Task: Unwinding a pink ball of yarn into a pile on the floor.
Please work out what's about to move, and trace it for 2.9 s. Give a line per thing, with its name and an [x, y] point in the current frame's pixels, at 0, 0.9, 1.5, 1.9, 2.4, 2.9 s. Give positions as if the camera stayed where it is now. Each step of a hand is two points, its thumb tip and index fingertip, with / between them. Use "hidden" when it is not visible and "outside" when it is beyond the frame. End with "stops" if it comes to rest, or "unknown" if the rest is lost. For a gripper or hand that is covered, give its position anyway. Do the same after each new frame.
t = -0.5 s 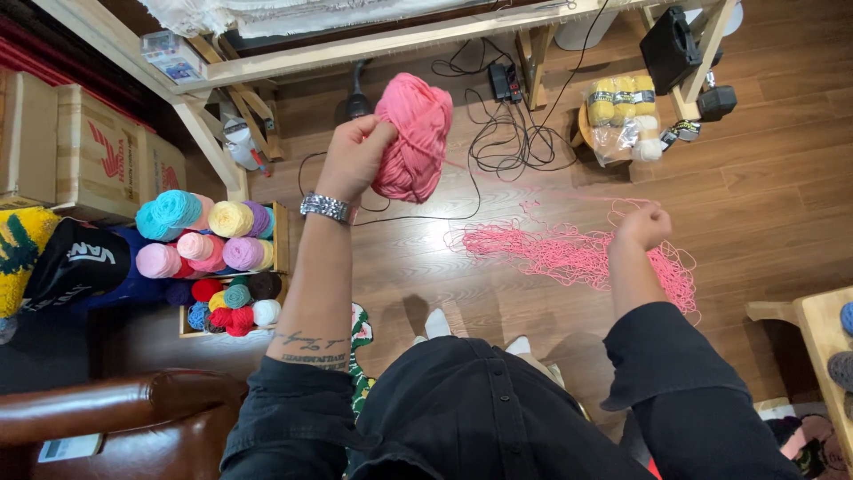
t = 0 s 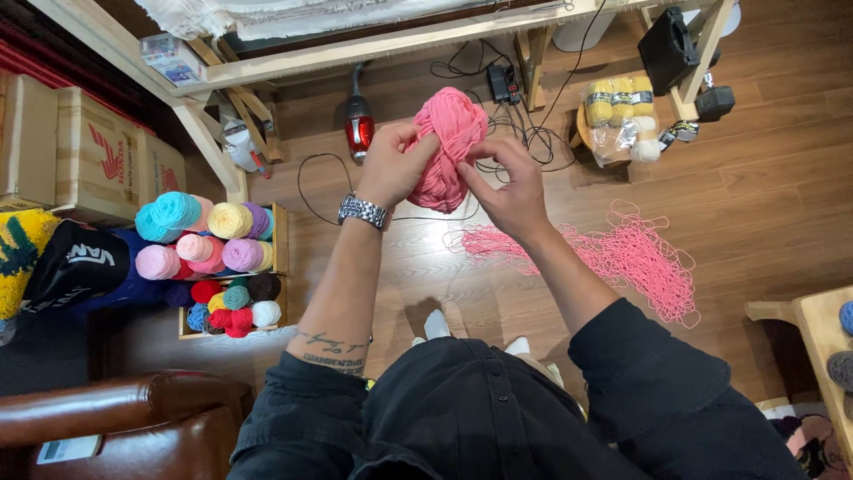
pink ball of yarn: [446, 147] [393, 133] [436, 162] [401, 151] [382, 138] [459, 147]
left hand: [436, 145]/[433, 155] [373, 139]/[359, 162] [416, 155]/[420, 163] [385, 151]/[388, 160] [361, 134]/[355, 147] [427, 139]/[428, 142]
right hand: [456, 166]/[467, 151] [689, 200]/[696, 184] [501, 164]/[526, 126] [571, 134]/[567, 147] [671, 193]/[673, 194] [467, 188]/[474, 155]

